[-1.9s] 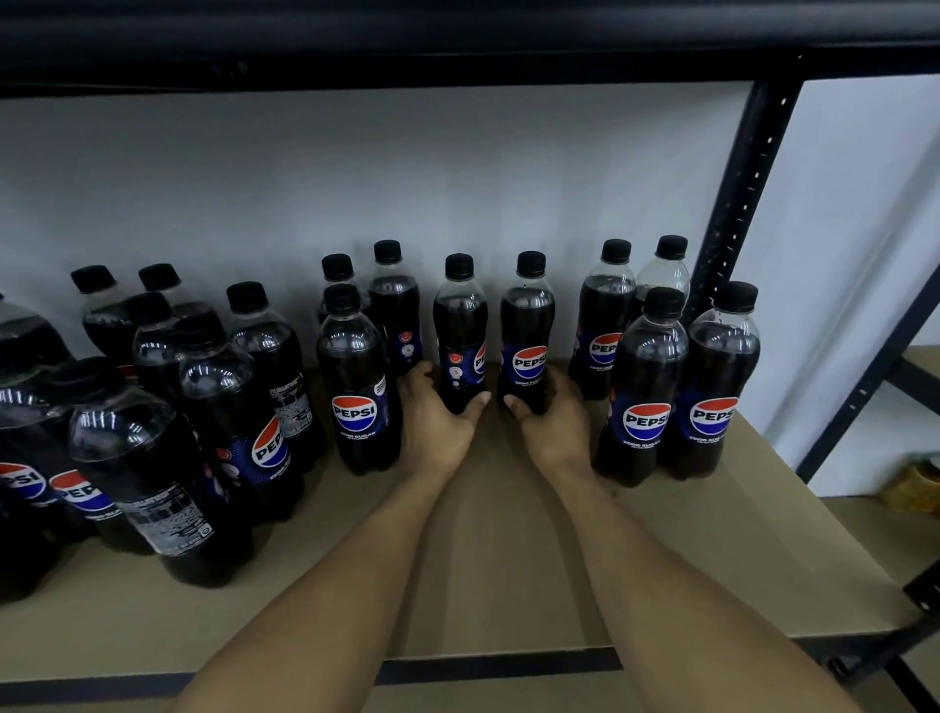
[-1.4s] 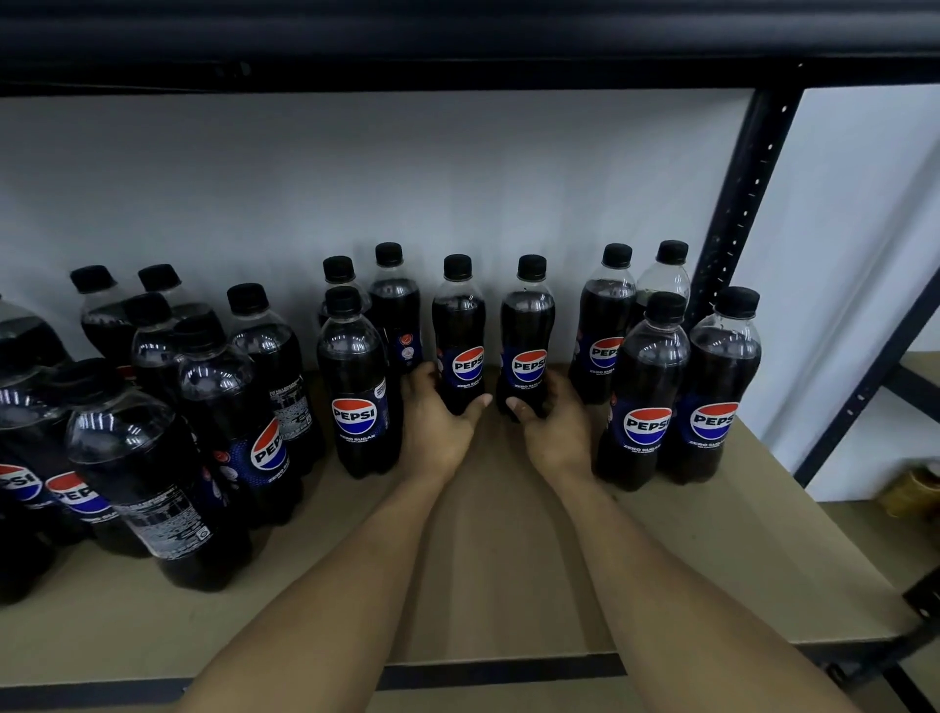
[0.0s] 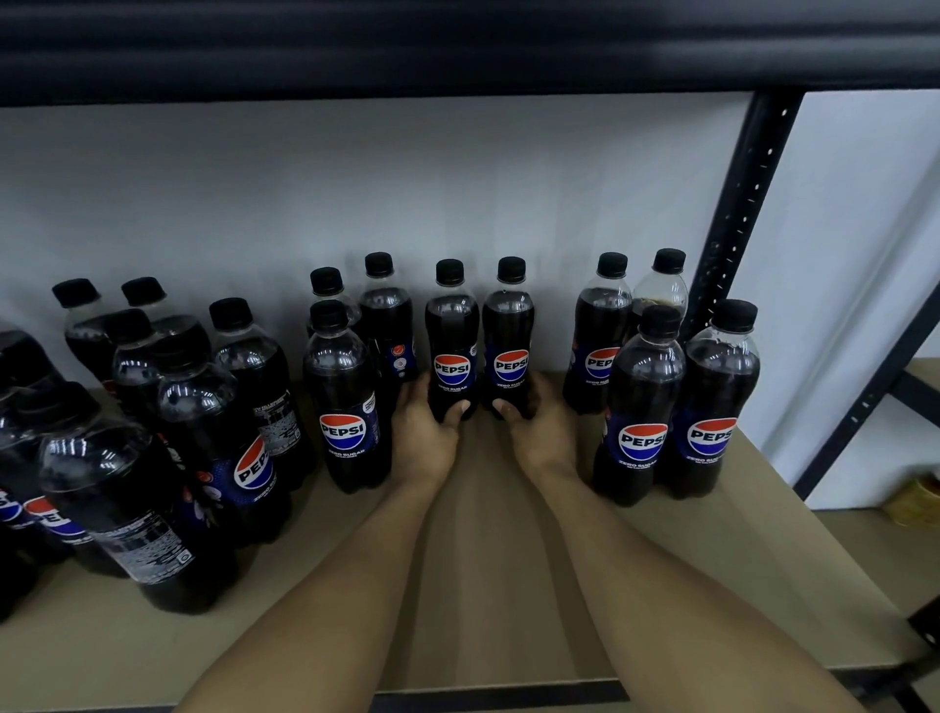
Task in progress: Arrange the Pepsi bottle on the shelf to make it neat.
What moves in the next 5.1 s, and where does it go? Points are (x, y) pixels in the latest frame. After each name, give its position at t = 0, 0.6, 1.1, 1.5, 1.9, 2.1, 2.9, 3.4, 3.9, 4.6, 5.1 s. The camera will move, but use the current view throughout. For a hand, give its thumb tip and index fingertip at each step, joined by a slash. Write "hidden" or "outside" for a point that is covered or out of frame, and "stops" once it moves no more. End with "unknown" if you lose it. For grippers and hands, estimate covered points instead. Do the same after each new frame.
Pepsi bottle: (345, 400) (345, 400) (345, 400) (345, 400) (345, 400) (345, 399) (346, 418) (348, 418) (353, 421) (392, 444) (437, 428)
Pepsi bottle: (386, 325) (386, 325) (386, 325) (386, 325) (386, 325) (386, 325) (382, 332) (405, 406) (425, 431) (535, 427) (547, 422)
left hand: (464, 404)/(432, 370) (465, 401)/(432, 368) (465, 409)/(429, 368) (458, 473)/(440, 437) (382, 496)/(330, 465) (384, 471)/(313, 436) (368, 497)/(329, 454) (367, 495)/(322, 449) (369, 500)/(326, 455) (408, 537)/(367, 474) (459, 515)/(421, 455)
right hand: (498, 400)/(517, 372) (496, 399)/(519, 370) (496, 404)/(518, 373) (490, 471)/(508, 438) (480, 515)/(486, 473) (446, 476)/(452, 427) (386, 276)/(369, 271) (402, 324)/(381, 308) (400, 399)/(420, 361) (503, 479)/(551, 419) (532, 513)/(556, 452)

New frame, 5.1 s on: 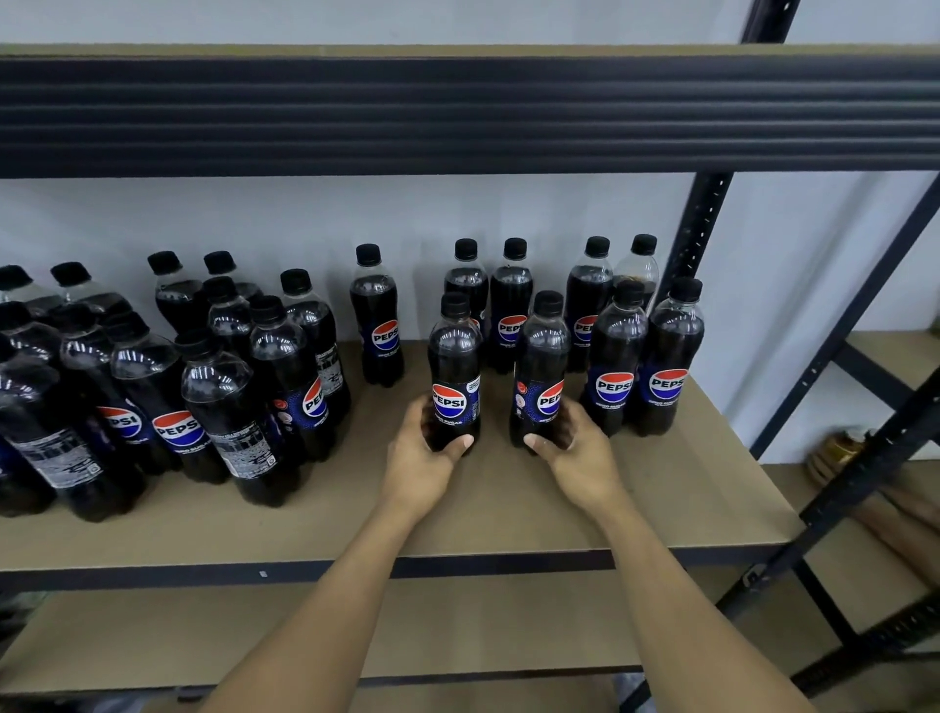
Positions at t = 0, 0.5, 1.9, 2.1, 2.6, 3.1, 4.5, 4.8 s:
Pepsi bottle: (454, 375) (466, 369) (476, 368) (477, 368) (478, 368) (480, 369) (466, 372) (466, 372)
Pepsi bottle: (232, 420) (232, 420) (232, 420) (232, 420) (232, 420) (232, 420) (215, 429) (156, 435)
left hand: (471, 440)/(441, 396) (470, 436)/(446, 391) (480, 431)/(447, 393) (482, 432)/(448, 395) (483, 431)/(455, 395) (483, 431)/(453, 395) (248, 495)/(222, 459) (194, 504)/(164, 467)
right hand: (527, 440)/(547, 395) (528, 436)/(548, 394) (518, 433)/(544, 393) (521, 432)/(545, 390) (523, 432)/(546, 388) (522, 433)/(544, 389) (289, 445)/(325, 392) (273, 447)/(306, 405)

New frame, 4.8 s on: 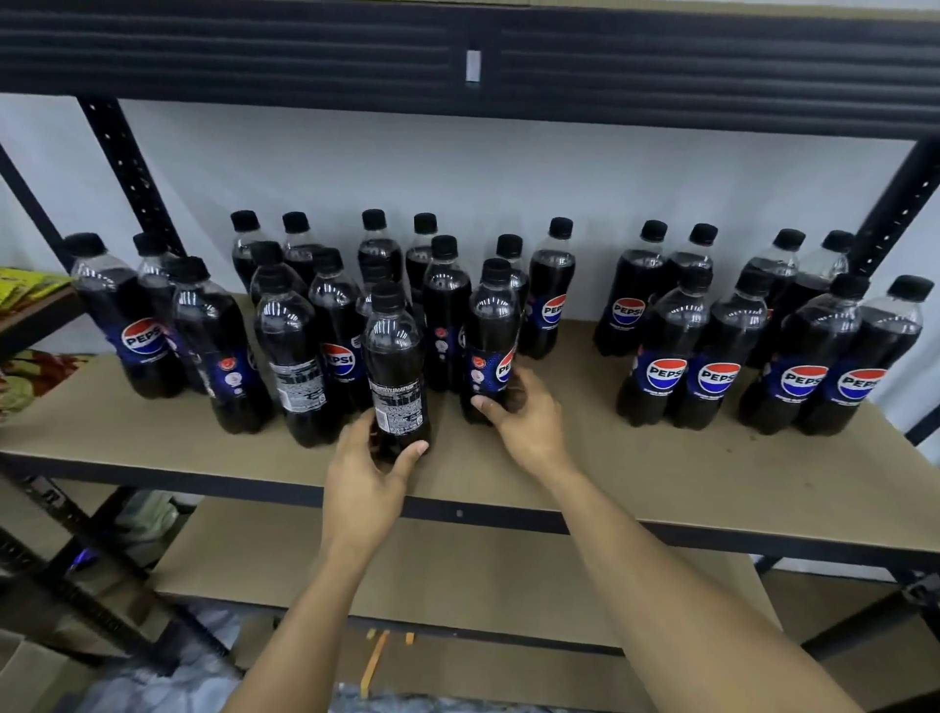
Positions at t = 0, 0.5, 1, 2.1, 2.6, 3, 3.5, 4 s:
Pepsi bottle: (549, 290) (549, 290) (549, 290) (549, 290) (555, 290) (586, 303) stops
Pepsi bottle: (513, 279) (513, 279) (513, 279) (513, 279) (513, 279) (518, 303) (537, 294) (547, 297)
Pepsi bottle: (492, 343) (438, 358) (465, 343) stops
left hand: (421, 440)/(387, 404) (410, 437)/(373, 403) (421, 459)/(380, 440) (537, 424)/(513, 395) (533, 419)/(484, 371) (550, 370)/(490, 337) (545, 351)/(522, 321) (552, 306)/(529, 264)
right hand: (473, 400)/(497, 365) (429, 419)/(454, 374) (541, 436)/(553, 403) (578, 257)/(581, 212) (574, 246)/(561, 224) (607, 253)/(594, 232) (606, 261)/(599, 237) (602, 260)/(600, 232)

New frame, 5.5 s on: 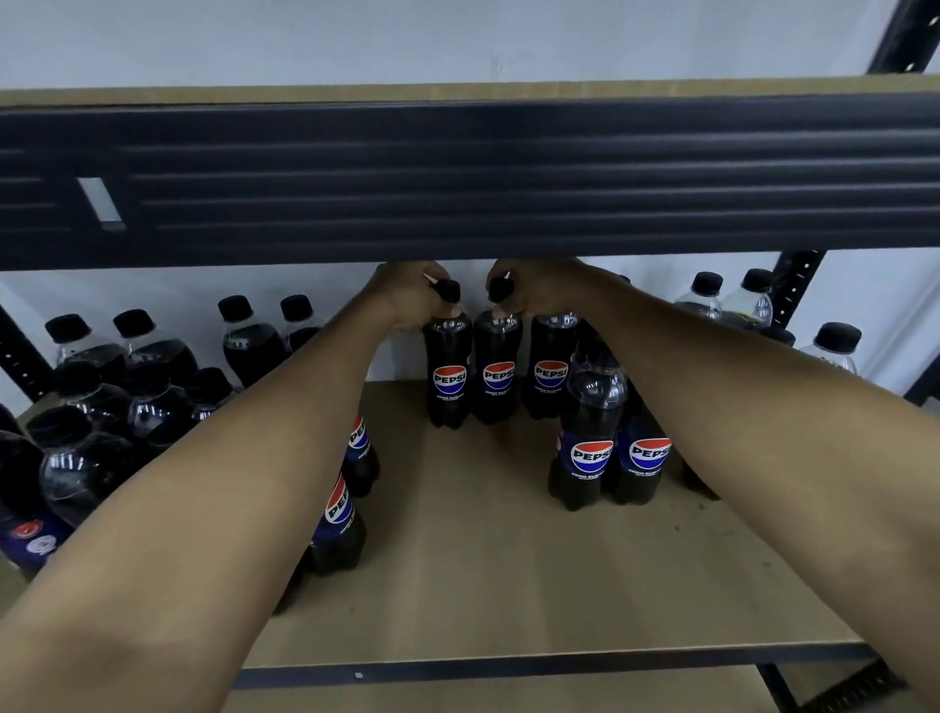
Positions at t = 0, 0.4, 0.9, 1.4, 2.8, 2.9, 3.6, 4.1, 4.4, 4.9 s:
Pepsi bottle: (498, 350) (494, 351) (483, 351) (479, 350) (479, 352) (479, 353) stops
Pepsi bottle: (448, 354) (444, 354) (434, 352) (430, 353) (428, 356) (428, 356) (405, 371) stops
Pepsi bottle: (336, 507) (336, 507) (336, 507) (336, 507) (336, 507) (336, 507) (336, 507) (336, 507) (336, 507) (260, 517)
Pepsi bottle: (222, 516) (222, 516) (222, 516) (222, 516) (222, 516) (222, 516) (222, 516) (222, 516) (202, 516) (213, 512)
left hand: (460, 313)/(454, 288) (457, 309)/(450, 290) (444, 305)/(439, 290) (441, 307)/(436, 289) (431, 307)/(433, 293) (435, 306)/(421, 276) (441, 558)/(438, 517) (395, 599)/(380, 566) (262, 583)/(189, 586) (246, 590)/(197, 544)
right hand: (494, 314)/(490, 294) (488, 313)/(490, 291) (474, 311)/(478, 292) (472, 310)/(475, 290) (470, 315)/(477, 292) (472, 318)/(483, 281) (473, 557)/(482, 504) (470, 575)/(484, 525) (418, 581)/(420, 526) (306, 568)/(334, 487)

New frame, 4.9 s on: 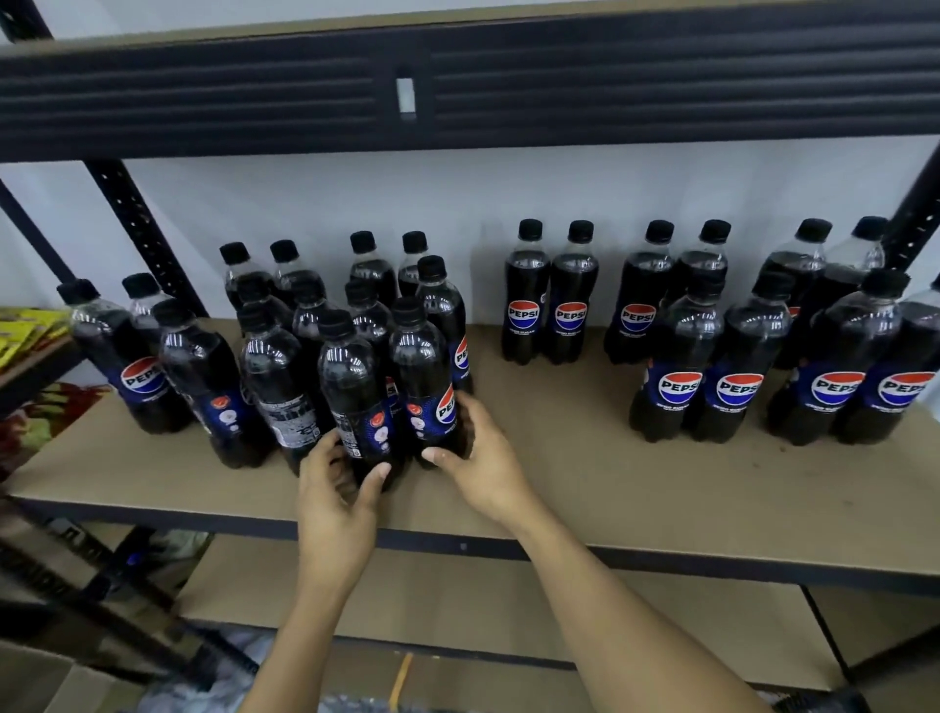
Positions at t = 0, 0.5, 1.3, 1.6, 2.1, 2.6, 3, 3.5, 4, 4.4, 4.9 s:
Pepsi bottle: (426, 382) (565, 376) (593, 375) (600, 372) (598, 361) (605, 354) (603, 350) (604, 353) stops
Pepsi bottle: (444, 320) (444, 320) (453, 333) (505, 359) (526, 358) (534, 354) stops
left hand: (383, 463)/(346, 423) (405, 469)/(368, 442) (483, 388)/(431, 359) (519, 422)/(483, 371) (535, 427)/(500, 384) (546, 417)/(509, 382) (540, 414)/(512, 377) (547, 412)/(511, 377) (540, 419)/(509, 378) stops
right hand: (424, 457)/(446, 395) (539, 437)/(577, 394) (569, 442)/(599, 393) (564, 436)/(606, 394) (569, 430)/(599, 386) (571, 423)/(598, 382) (568, 416)/(597, 379) (572, 417)/(600, 379) stops

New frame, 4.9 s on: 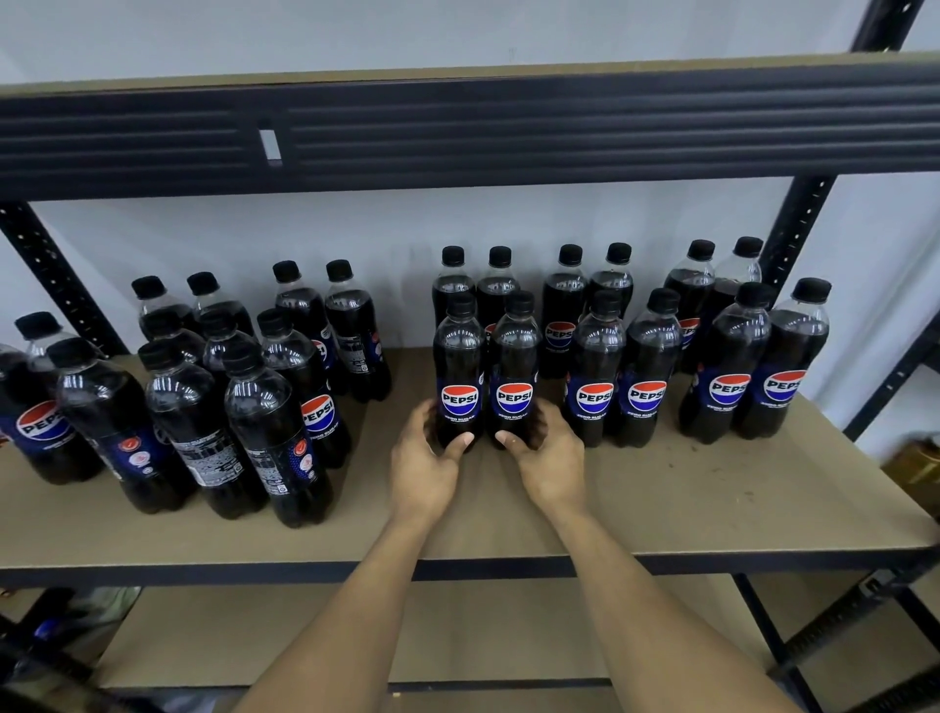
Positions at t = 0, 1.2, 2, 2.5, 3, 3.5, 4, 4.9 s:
Pepsi bottle: (273, 437) (278, 433) (270, 437) (295, 419) (242, 442) stops
Pepsi bottle: (304, 388) (304, 388) (355, 415) (385, 408) (304, 409) (284, 402) (286, 401) (288, 362)
Pepsi bottle: (200, 432) (200, 432) (200, 432) (200, 432) (200, 432) (200, 432) (200, 432) (171, 426)
Pepsi bottle: (119, 428) (119, 428) (119, 428) (119, 428) (119, 428) (119, 428) (104, 423) (84, 420)
left hand: (470, 437)/(437, 400) (312, 506)/(274, 461) (294, 514)/(263, 461) (318, 492)/(286, 443) (273, 516)/(235, 472) (181, 515)/(152, 492) (148, 476)/(99, 444) (200, 484)/(158, 451)
right hand: (499, 435)/(529, 400) (358, 479)/(374, 442) (363, 485)/(384, 431) (379, 477)/(415, 422) (308, 479)/(337, 425) (289, 466)/(325, 413) (294, 468)/(326, 413) (295, 422)/(322, 380)

